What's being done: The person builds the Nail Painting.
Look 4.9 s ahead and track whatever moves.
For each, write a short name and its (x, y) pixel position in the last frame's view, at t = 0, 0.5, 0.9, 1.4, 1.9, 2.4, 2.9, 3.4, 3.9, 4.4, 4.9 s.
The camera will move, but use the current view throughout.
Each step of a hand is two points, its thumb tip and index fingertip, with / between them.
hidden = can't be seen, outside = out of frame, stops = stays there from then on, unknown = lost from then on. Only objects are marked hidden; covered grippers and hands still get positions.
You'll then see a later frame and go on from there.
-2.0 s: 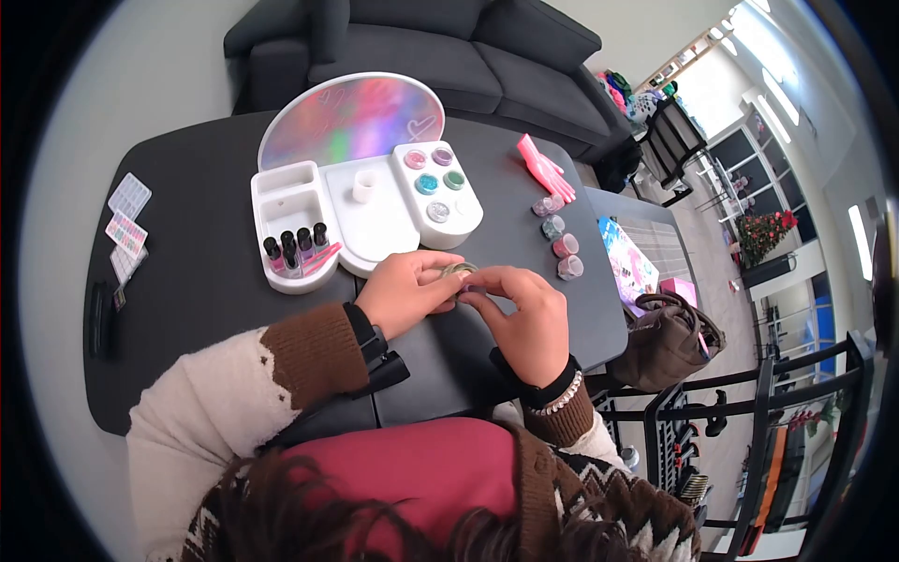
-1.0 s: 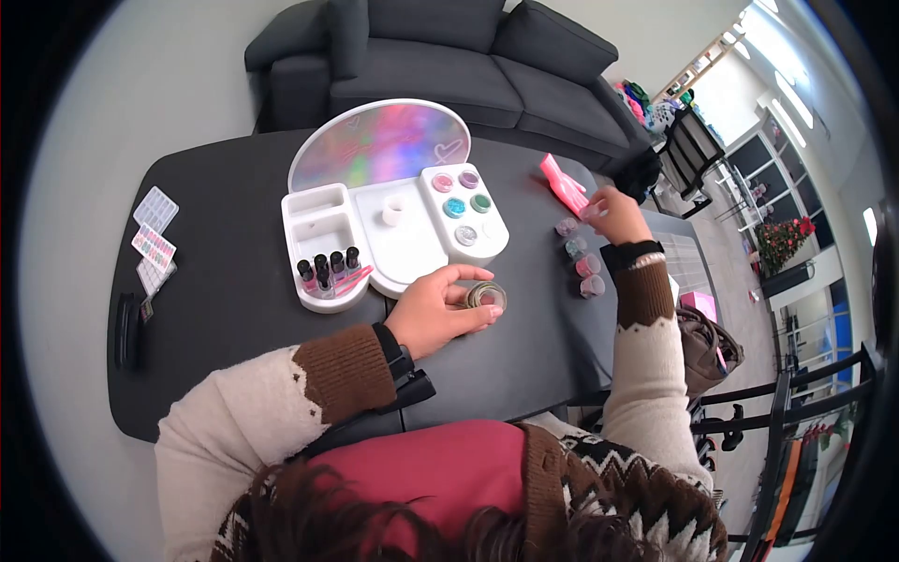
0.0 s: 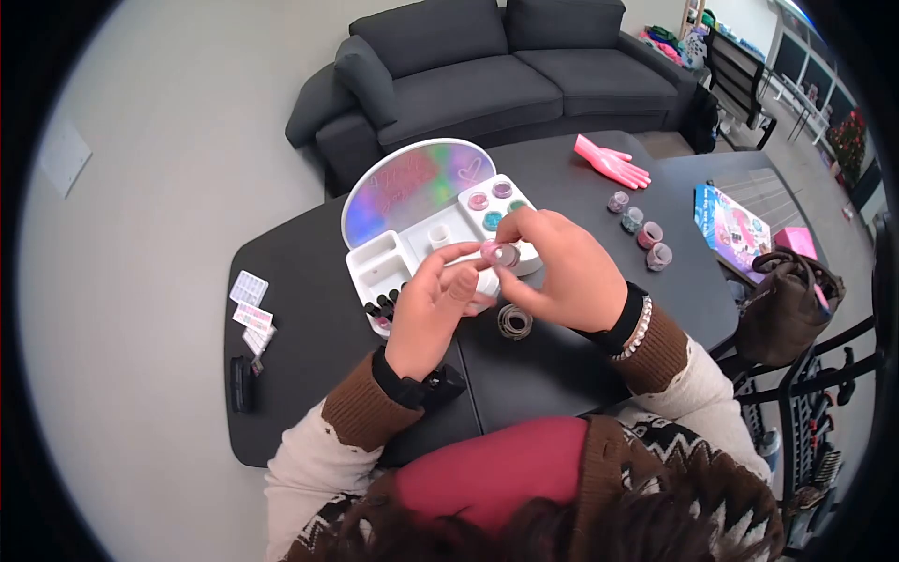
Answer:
small pink nail foil roll: (500, 254) (485, 299) (483, 295) (486, 320) (490, 311) (494, 313) (513, 309) (511, 323) (506, 325) stops
left hand: (488, 274)/(477, 252) (478, 294)/(475, 261) (480, 306)/(474, 258) (496, 324)/(479, 251) (484, 303)/(471, 246) (490, 316)/(477, 249) (462, 281)/(460, 255) (478, 297)/(478, 274) (487, 313)/(486, 286) (495, 331)/(498, 306) (495, 332)/(500, 306)
right hand: (501, 268)/(507, 241) (499, 301)/(492, 280) (526, 258)/(528, 248) (502, 322)/(485, 298) (488, 334)/(478, 297) (500, 322)/(500, 298) (521, 313)/(502, 295) (520, 319)/(486, 301) (520, 322)/(515, 314) (521, 322)/(516, 316) (525, 327)/(525, 316)

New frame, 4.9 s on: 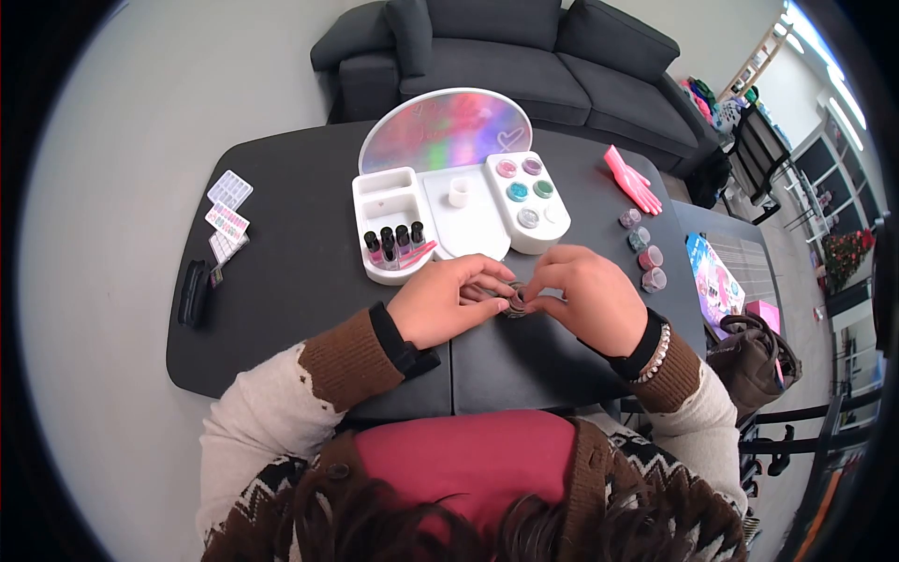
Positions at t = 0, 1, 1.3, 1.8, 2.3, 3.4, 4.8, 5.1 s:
green patterned nail foil roll: (515, 301) (482, 258) (380, 187) (384, 215) (392, 210) stops
white floral nail foil roll: (653, 280) (653, 280) (653, 280) (654, 279) (654, 279) (535, 235) (544, 225) (549, 230)
red-pink nail foil roll: (649, 259) (649, 259) (649, 259) (649, 259) (649, 259) (649, 259) (656, 257) (651, 221)
left hand: (499, 301)/(509, 277) (469, 269)/(470, 226) (374, 198)/(379, 166) (362, 213)/(413, 193) (548, 304)/(558, 278) (531, 226)/(530, 216) (541, 234)/(542, 224) (544, 239)/(543, 225)
right hand: (533, 304)/(536, 292) (528, 254)/(513, 236) (575, 209)/(554, 199) (651, 194)/(643, 183) (669, 274)/(673, 272) (552, 242)/(565, 212) (649, 248)/(667, 236) (647, 227)/(650, 211)

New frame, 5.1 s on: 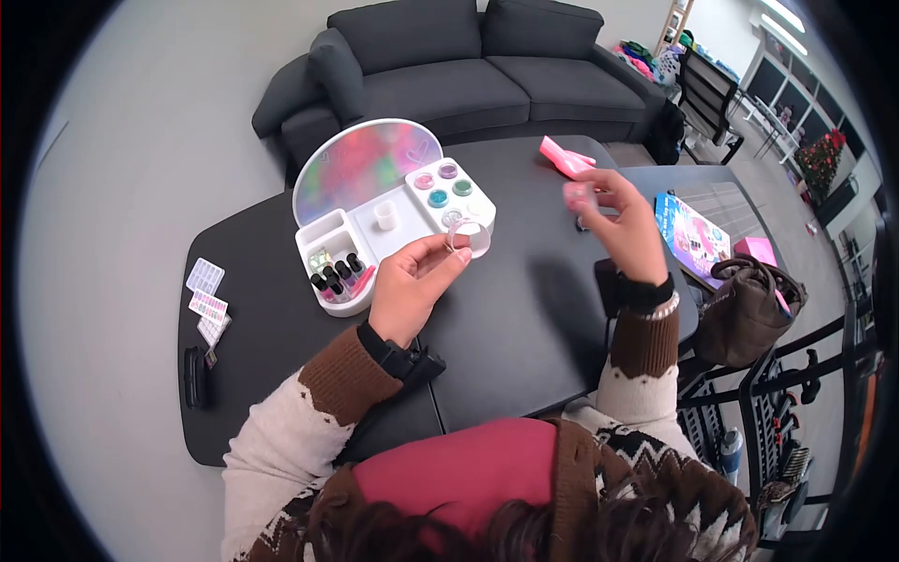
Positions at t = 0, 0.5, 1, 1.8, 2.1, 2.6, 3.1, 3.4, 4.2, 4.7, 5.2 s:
white floral nail foil roll: (469, 239) (443, 246) (441, 245) (463, 252) (461, 253) (447, 258) (473, 260) (466, 265) (436, 259) (436, 264) (453, 266)
red-pink nail foil roll: (579, 195) (461, 236) (459, 249) (468, 257) (467, 259) (460, 263) (473, 261) (470, 265) hidden hidden hidden
teal nail foil roll: (582, 222) (582, 222) (582, 222) (582, 222) (582, 222) (582, 222) (582, 222) (582, 222) (453, 255) (454, 264) (465, 266)
left hand: (462, 249)/(463, 236) (453, 249)/(451, 237) (448, 246)/(451, 236) (463, 260)/(458, 239) (468, 267)/(464, 240) (466, 258)/(463, 241) (463, 249)/(460, 241) (460, 250)/(459, 247) (439, 244)/(447, 240) (446, 248)/(451, 241) (454, 254)/(460, 245)
right hand: (575, 203)/(576, 185) (479, 248)/(473, 225) (476, 258)/(464, 234) (484, 252)/(489, 198) (480, 253)/(489, 197) (477, 256)/(481, 205) (484, 252)/(475, 214) (581, 189)/(599, 180) (469, 268)/(453, 245) (465, 270)/(459, 243) (566, 191)/(572, 167)

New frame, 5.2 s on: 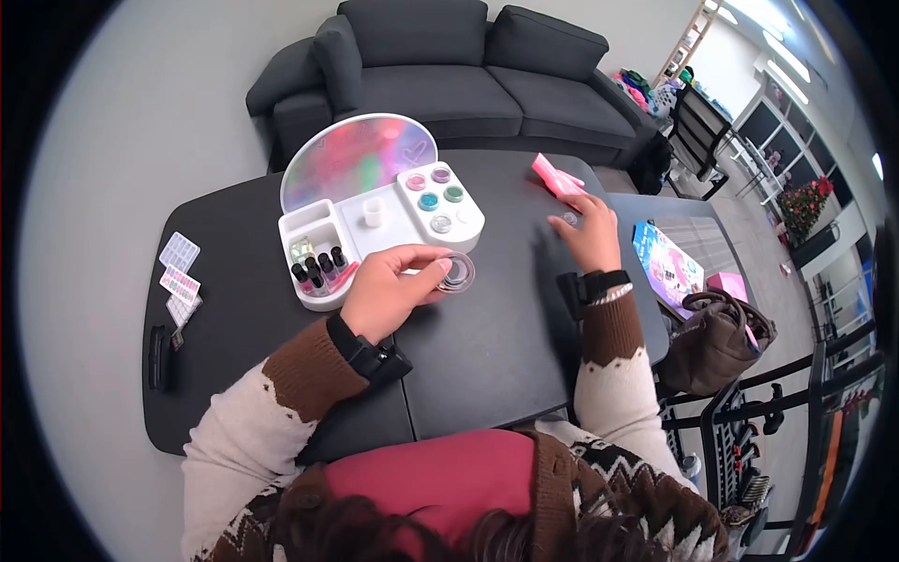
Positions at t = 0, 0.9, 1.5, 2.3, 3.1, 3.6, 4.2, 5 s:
white floral nail foil roll: (454, 273) (451, 311) (451, 311) (451, 311) (451, 311) (451, 311) (444, 315) (445, 318)
lilac nail foil roll: (570, 221) (460, 252) (471, 284) (489, 314) (470, 267) (478, 299) (452, 308) (454, 311)
left hand: (444, 260)/(450, 251) (443, 249)/(457, 245) (465, 288)/(474, 276) (475, 327)/(480, 306) (460, 272)/(474, 258) (474, 312)/(481, 286) (435, 314)/(431, 303) (437, 314)/(432, 308)
right hand: (557, 210)/(567, 187) (467, 262)/(476, 252) (528, 230)/(537, 226) (484, 322)/(476, 287) (500, 272)/(516, 261) (493, 305)/(483, 285) (463, 307)/(459, 293) (457, 312)/(458, 299)

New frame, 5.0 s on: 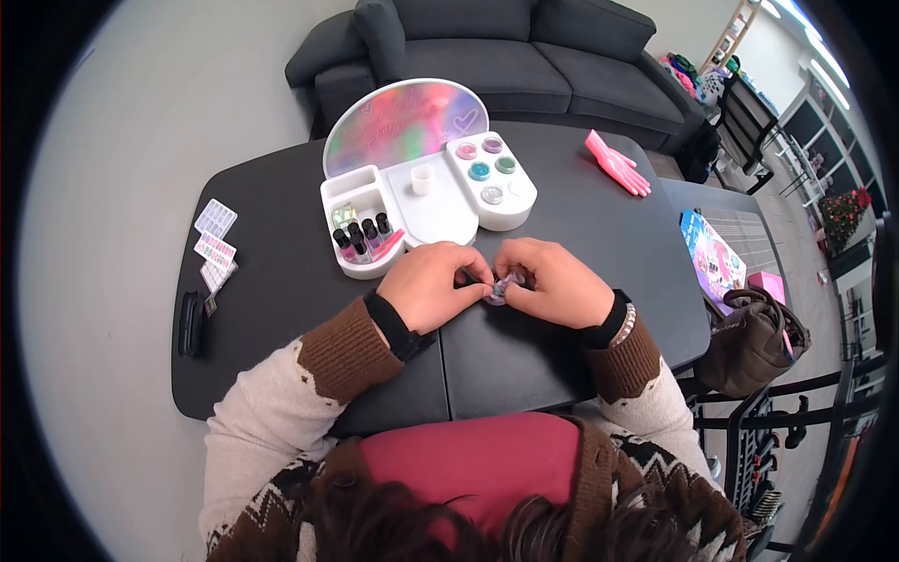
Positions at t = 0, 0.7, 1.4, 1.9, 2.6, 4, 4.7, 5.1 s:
white floral nail foil roll: (496, 292) (497, 290) (411, 159) (371, 202) stops
clear box of false nails: (215, 218) (215, 218) (215, 218) (215, 218) (215, 218) (215, 218) (215, 218) (227, 173)
left hand: (485, 287)/(480, 281) (489, 302)/(483, 273) (385, 182)/(387, 175) (357, 188)/(356, 187) (362, 197)/(357, 202) (304, 191)/(310, 198) (233, 152)/(217, 141) (235, 195)/(218, 151)
right hand: (507, 286)/(508, 274) (507, 278)/(511, 262) (570, 218)/(570, 211) (565, 227)/(564, 212) (556, 232)/(555, 216) (553, 168)/(538, 161) (581, 146)/(561, 144) (592, 124)/(571, 116)

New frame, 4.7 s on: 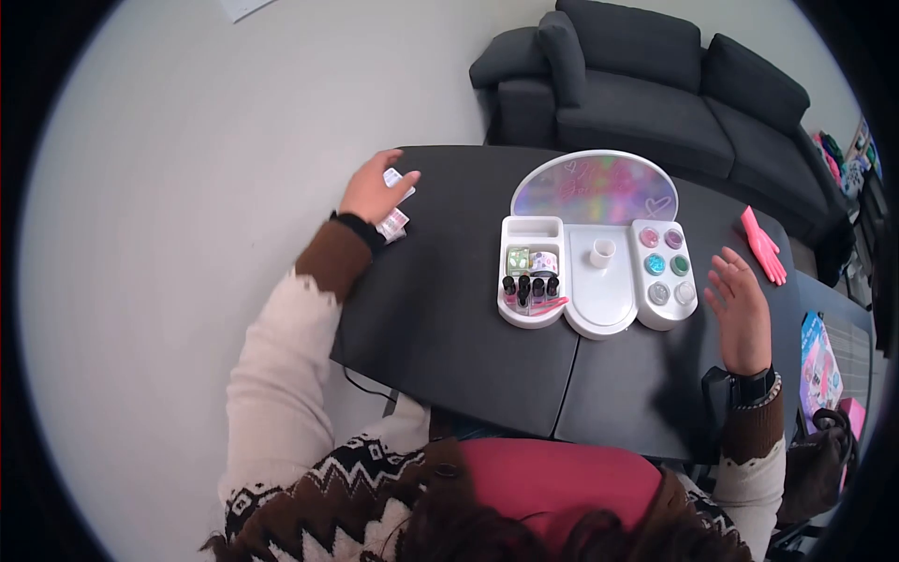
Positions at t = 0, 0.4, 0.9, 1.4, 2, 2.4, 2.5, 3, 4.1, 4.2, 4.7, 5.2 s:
clear box of false nails: (398, 183) (402, 182) (523, 167) (527, 185) (534, 188) (537, 169) stops
white nail sticker sheet: (392, 233) (392, 233) (392, 233) (392, 233) (400, 227) (478, 198) (498, 187) (534, 203) (527, 208) stops
pink nail sticker sheet: (395, 221) (395, 221) (395, 221) (395, 221) (395, 221) (395, 221) (395, 221) (411, 202) (519, 181) (518, 186) (519, 195) (536, 196)
left hand: (414, 173)/(396, 154) (408, 202)/(392, 152) (520, 212)/(521, 98) (394, 203)/(370, 171) (398, 243)/(368, 190) (474, 229)/(441, 151) (500, 221)/(468, 143) (410, 208)/(394, 175) (439, 170)/(429, 145) (404, 173)/(396, 151) (359, 246)/(354, 229) (376, 255)/(370, 244)
right hand: (736, 266)/(721, 249) (751, 251)/(736, 230) (566, 172)/(558, 144) (555, 184)/(544, 150) (560, 182)/(550, 150) (516, 207)/(524, 197) (522, 200)/(525, 193) (560, 192)/(564, 186) (542, 181)/(543, 176) (542, 183)/(543, 180) (536, 205)/(534, 190) (558, 177)/(557, 145)

